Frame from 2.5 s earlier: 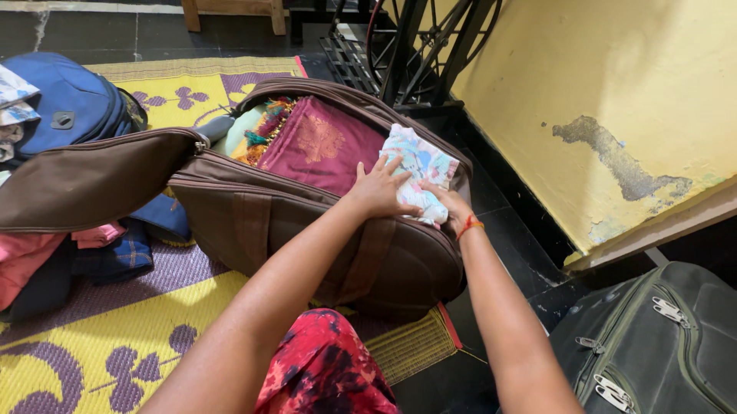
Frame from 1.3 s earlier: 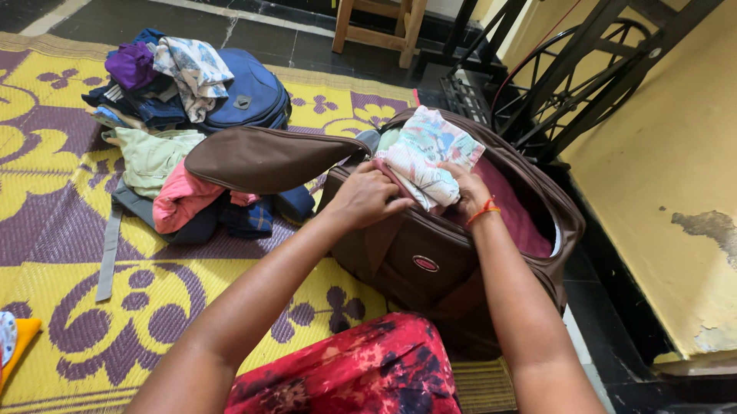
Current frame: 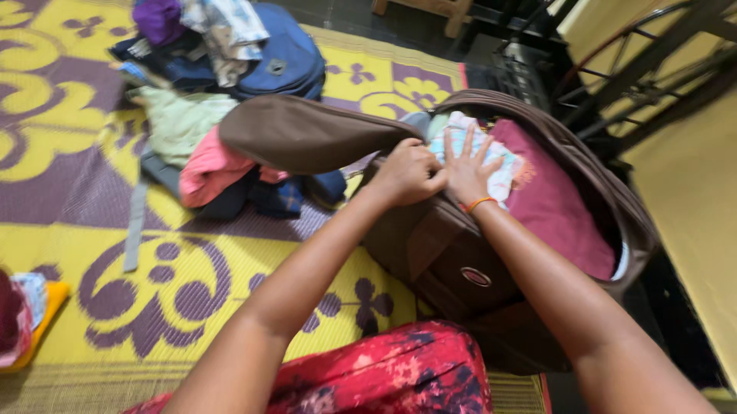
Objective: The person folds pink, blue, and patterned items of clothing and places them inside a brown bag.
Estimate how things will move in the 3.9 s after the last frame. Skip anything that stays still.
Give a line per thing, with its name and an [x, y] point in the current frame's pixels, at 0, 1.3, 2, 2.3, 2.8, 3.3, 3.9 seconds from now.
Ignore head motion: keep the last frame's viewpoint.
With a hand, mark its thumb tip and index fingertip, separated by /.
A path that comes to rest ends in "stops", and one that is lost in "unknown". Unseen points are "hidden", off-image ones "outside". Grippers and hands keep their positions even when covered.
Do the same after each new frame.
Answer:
white pastel-patterned garment: [474, 159] [479, 144] [479, 144] [479, 144] [479, 144] [479, 144] hidden
pink hooded baby top: [213, 169] [213, 169] [224, 164] [243, 174] [213, 258] [220, 274] [234, 251]
left hand: [445, 177]/[435, 175] [197, 277]/[159, 264] [217, 295]/[179, 272] [210, 293]/[176, 277] [163, 278]/[156, 283] [146, 289]/[161, 286] [167, 278]/[161, 276]
right hand: [444, 162]/[447, 131] [212, 185]/[192, 156] [237, 140]/[225, 114] [212, 198]/[215, 186] [222, 282]/[213, 261] [226, 275]/[200, 252] [264, 269]/[246, 260]

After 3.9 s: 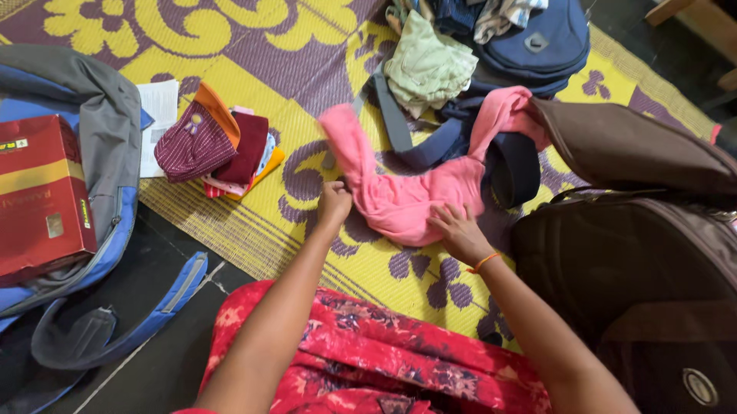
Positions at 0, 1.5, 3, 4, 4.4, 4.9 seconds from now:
pink hooded baby top: [403, 198] [379, 185] [368, 238] [379, 242] [375, 229] [377, 235]
purple striped cap with orange trim: [196, 138] [196, 138] [157, 144] [123, 158] stops
left hand: [345, 191]/[339, 185] [300, 143]/[299, 139] [339, 201]/[328, 184] [370, 227]/[360, 213] [321, 193]/[324, 193] [333, 216]/[331, 203]
right hand: [439, 233]/[431, 216] [445, 217]/[464, 215] [434, 254]/[442, 244] [445, 242]/[462, 247] [473, 233]/[475, 236] [469, 280]/[465, 261]

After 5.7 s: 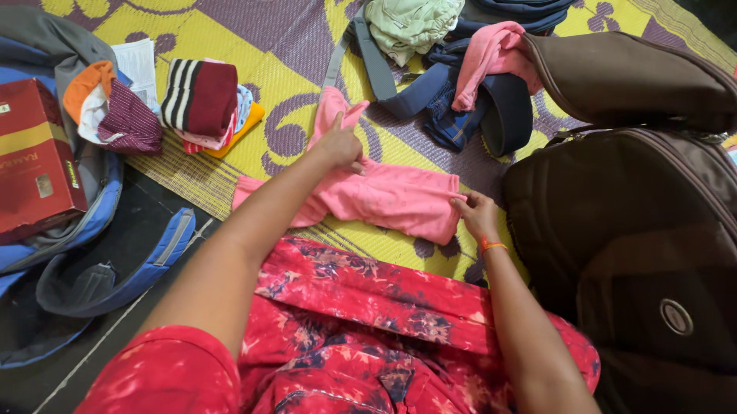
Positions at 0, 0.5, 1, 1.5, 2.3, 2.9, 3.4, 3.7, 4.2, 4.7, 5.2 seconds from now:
pink hooded baby top: [371, 191] [370, 189] [408, 108] [418, 121] [374, 112] [368, 169] [378, 162] stops
left hand: [360, 177]/[354, 163] [349, 167]/[351, 161] [348, 138]/[357, 124] [318, 107]/[325, 78] [238, 30]/[257, 6] [295, 205]/[297, 197] [333, 182]/[324, 174] [319, 163]/[314, 158] [325, 204]/[316, 196] [322, 182]/[308, 168] [314, 196]/[302, 185]
right hand: [452, 200]/[452, 195] [446, 182]/[454, 179] [546, 116]/[550, 107] [607, 105]/[624, 94] [552, 82]/[563, 70] [467, 198]/[465, 194] [462, 216]/[459, 211] [463, 212]/[462, 208] stops

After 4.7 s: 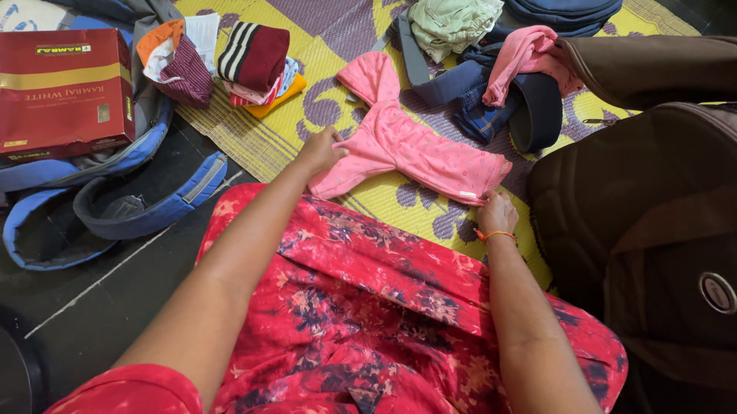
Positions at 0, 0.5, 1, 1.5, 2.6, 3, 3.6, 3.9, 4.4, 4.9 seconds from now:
left hand: [347, 155]/[336, 141] [337, 173]/[327, 163] [329, 183]/[312, 182] [362, 111]/[342, 122] [414, 130]/[409, 106] [384, 159]/[387, 122] [362, 138]/[368, 137] [361, 121]/[370, 127] [390, 134]/[373, 122] [386, 98]/[358, 99]
right hand: [483, 204]/[481, 199] [484, 204]/[483, 198] [486, 207]/[485, 201] [500, 167]/[513, 176] [439, 143]/[462, 132] [478, 164]/[505, 156] [356, 205]/[347, 171] [433, 150]/[421, 144] [440, 157]/[476, 159] [404, 144]/[431, 126]

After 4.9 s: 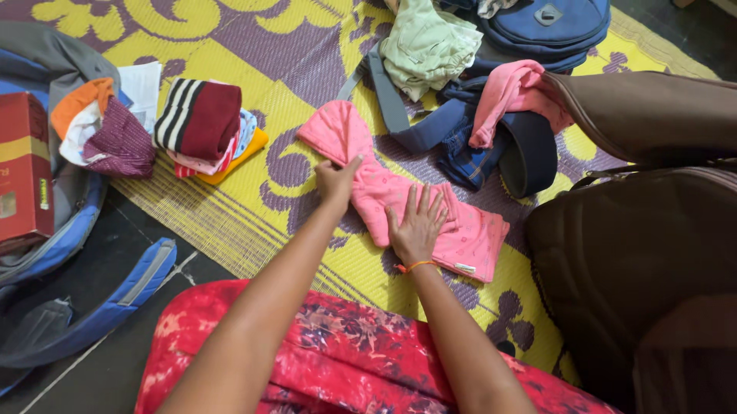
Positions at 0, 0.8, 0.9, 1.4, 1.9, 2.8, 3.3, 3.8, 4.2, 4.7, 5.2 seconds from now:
pink hooded baby top: [394, 198] [419, 214] [419, 220] [423, 221] [435, 215] [401, 210] [401, 203] [407, 233] [551, 294] outside outside
left hand: [362, 158]/[331, 160] [414, 231]/[423, 199] [421, 240]/[416, 200] [431, 253]/[420, 208] [445, 268]/[433, 212] [404, 189]/[401, 173] [397, 190]/[378, 160] [402, 225]/[397, 218] [541, 275]/[548, 259] outside outside
right hand: [388, 209]/[415, 186] [394, 236]/[403, 207] [430, 218]/[432, 199] [471, 235]/[478, 242] [488, 197]/[481, 203] [397, 187]/[391, 179] [401, 192]/[422, 170] [420, 230]/[458, 221] [592, 305]/[566, 276] outside outside

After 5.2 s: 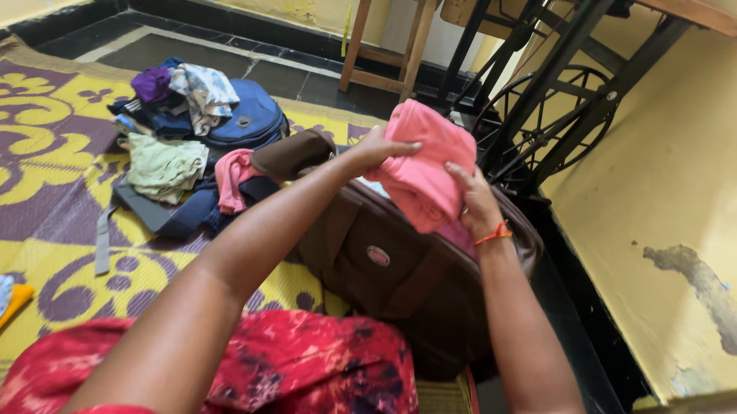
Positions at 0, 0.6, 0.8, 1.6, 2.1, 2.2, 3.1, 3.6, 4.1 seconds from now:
pink hooded baby top: [426, 163] [419, 143] [415, 155] [415, 159] [413, 153] [414, 152] [412, 163] [412, 163] [406, 157]
left hand: [419, 149]/[416, 141] [413, 145]/[421, 101] [415, 149]/[416, 142] [417, 154]/[411, 157] [414, 182]/[410, 153] [414, 181]/[410, 152] [415, 201]/[404, 160] [404, 228]/[397, 177] [405, 215]/[388, 181]
right hand: [447, 166]/[444, 153] [433, 148]/[448, 123] [420, 156]/[418, 139] [425, 163]/[428, 159] [422, 180]/[424, 163] [422, 184]/[424, 164] [412, 174]/[410, 162] [402, 181]/[414, 163] [405, 168]/[420, 152]

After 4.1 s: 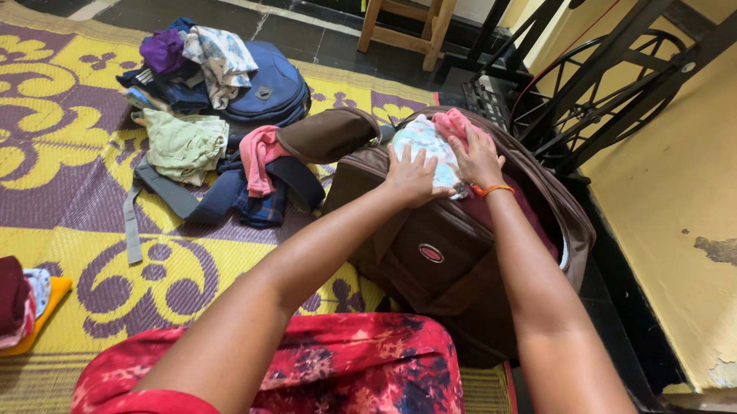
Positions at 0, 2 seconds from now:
pink hooded baby top: [458, 131] [438, 145]
pink baby pants: [259, 155] [289, 174]
left hand: [453, 193]/[433, 155] [287, 231]/[262, 205]
right hand: [450, 141]/[465, 122] [256, 159]/[215, 112]

